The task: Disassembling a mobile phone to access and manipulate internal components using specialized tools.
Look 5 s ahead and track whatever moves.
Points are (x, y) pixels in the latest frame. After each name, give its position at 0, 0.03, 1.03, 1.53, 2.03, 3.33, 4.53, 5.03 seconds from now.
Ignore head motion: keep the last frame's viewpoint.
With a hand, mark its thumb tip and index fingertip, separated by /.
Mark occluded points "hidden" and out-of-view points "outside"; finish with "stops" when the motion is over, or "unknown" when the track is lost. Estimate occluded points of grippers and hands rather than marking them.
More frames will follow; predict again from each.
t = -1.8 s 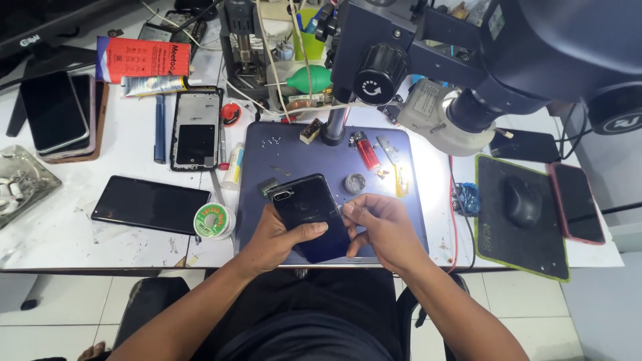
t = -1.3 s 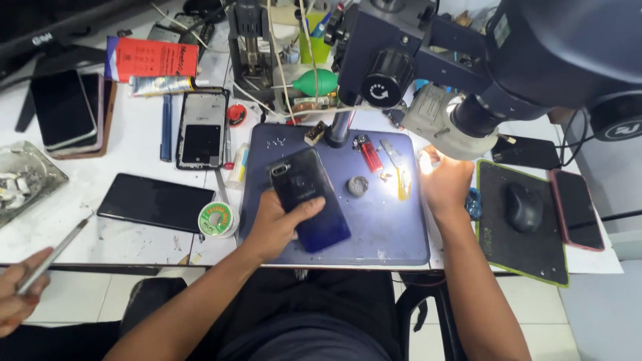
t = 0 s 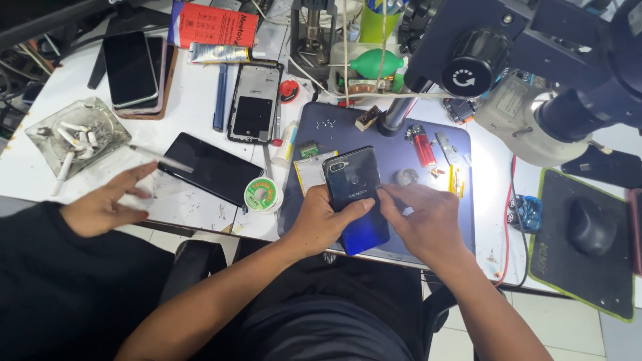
blue-black OPPO phone: (356, 200) (356, 200) (361, 205) (358, 215) (356, 215) (363, 219) (362, 215) (362, 184)
left hand: (371, 199)/(370, 199) (371, 200)/(370, 201) (373, 206)/(372, 205) (372, 213)/(369, 210) (372, 212)/(369, 210) (374, 218)/(376, 212) (368, 201)/(376, 195) (363, 192)/(362, 171)
right hand: (380, 193)/(381, 189) (380, 193)/(381, 189) (395, 190)/(392, 193) (473, 158)/(478, 171) (457, 169)/(455, 152) (399, 195)/(393, 201) (461, 176)/(450, 170) (415, 199)/(396, 181)

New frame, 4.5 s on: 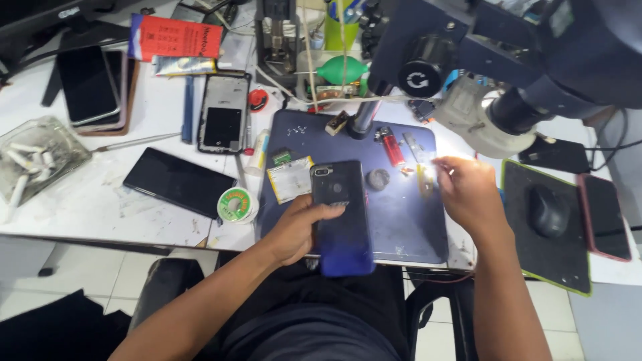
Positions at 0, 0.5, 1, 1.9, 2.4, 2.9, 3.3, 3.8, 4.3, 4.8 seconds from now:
blue-black OPPO phone: (342, 217) (340, 187) (337, 188) (343, 195) (345, 197) (342, 192) (336, 192) (338, 194) (339, 195) (344, 199)
left hand: (347, 202)/(354, 197) (341, 194)/(339, 174) (342, 193)/(341, 188) (343, 207)/(345, 197) (343, 210)/(346, 196) (342, 203)/(345, 189) stops
right hand: (434, 173)/(424, 168) (392, 198)/(374, 182) (389, 190)/(378, 178) (400, 182)/(395, 190) (455, 159)/(454, 160) (402, 198)/(383, 179) (382, 188)/(375, 183) (384, 189)/(376, 187) (388, 185)/(382, 188) (469, 158)/(469, 162)

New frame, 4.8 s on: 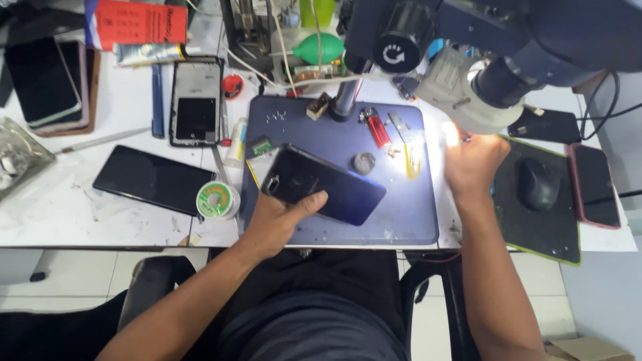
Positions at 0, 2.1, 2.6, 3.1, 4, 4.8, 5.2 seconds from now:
blue-black OPPO phone: (323, 187) (331, 166) (342, 178) (326, 176) (344, 186) (310, 162) (306, 153)
left hand: (320, 194)/(322, 178) (329, 190)/(330, 162) (333, 192)/(328, 167) (328, 186)/(331, 171) (332, 198)/(334, 180) (320, 179)/(318, 171) (323, 168)/(319, 180)

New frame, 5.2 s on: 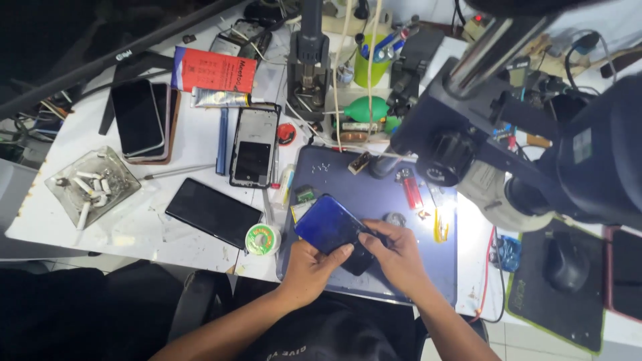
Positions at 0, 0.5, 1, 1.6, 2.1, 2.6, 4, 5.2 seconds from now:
blue-black OPPO phone: (337, 234) (339, 235) (338, 250) (351, 253) (358, 254) (345, 265) (350, 261) (352, 268)
left hand: (350, 251)/(345, 259) (353, 250)/(353, 246) (349, 264)/(349, 254) (360, 270)/(360, 257) (359, 265)/(359, 255) (351, 277)/(355, 265) (354, 279)/(355, 269) (348, 278)/(355, 265)
right hand: (360, 236)/(350, 229) (361, 229)/(353, 229) (361, 252)/(365, 238) (380, 248)/(377, 249) (378, 249)/(377, 244) (415, 237)/(410, 239) (373, 251)/(361, 249) (441, 223)/(434, 230)

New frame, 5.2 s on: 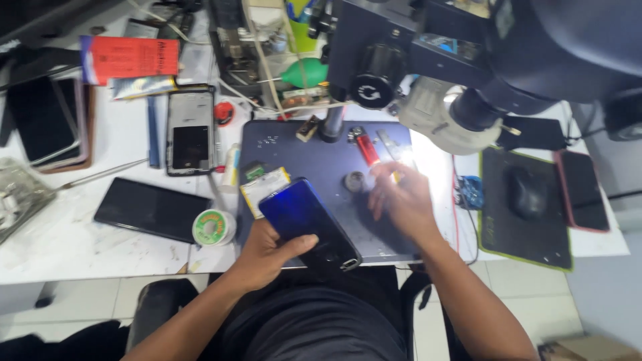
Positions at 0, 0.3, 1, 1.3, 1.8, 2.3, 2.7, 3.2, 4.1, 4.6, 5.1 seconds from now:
blue-black OPPO phone: (309, 228) (304, 227) (314, 226) (314, 228) (314, 231) (306, 243) (282, 249) (296, 240) (307, 249) (305, 253) (306, 263)
left hand: (306, 238)/(312, 225) (308, 237)/(315, 223) (309, 242)/(315, 240) (313, 249)/(319, 242) (312, 246)/(318, 235) (296, 240)/(305, 232) (271, 235)/(283, 236) (296, 218)/(302, 219) (306, 234)/(306, 240) (306, 236)/(301, 241) (313, 248)/(304, 256)
right hand: (392, 160)/(387, 171) (410, 155)/(411, 157) (323, 199)/(311, 201) (334, 198)/(322, 208) (317, 194)/(314, 193) (327, 191)/(325, 202) (350, 174)/(350, 185) (406, 162)/(404, 160) (330, 205)/(320, 198) (336, 190)/(326, 195) (339, 192)/(332, 201)

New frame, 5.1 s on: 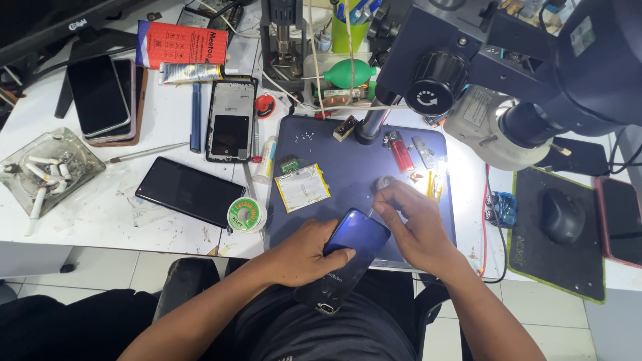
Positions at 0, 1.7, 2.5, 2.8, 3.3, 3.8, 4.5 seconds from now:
blue-black OPPO phone: (342, 261) (356, 205) (329, 196) (326, 196) (325, 199) (334, 206) (333, 210)
left hand: (350, 247)/(341, 253) (342, 230)/(349, 210) (333, 213)/(336, 203) (336, 214)/(337, 200) (340, 213)/(341, 206) (345, 221)/(348, 207) (342, 225)/(345, 205)
right hand: (382, 196)/(374, 203) (413, 148)/(423, 163) (376, 211)/(359, 192) (371, 200)/(359, 191) (368, 201)/(367, 189) (384, 192)/(381, 199) (448, 164)/(444, 166)

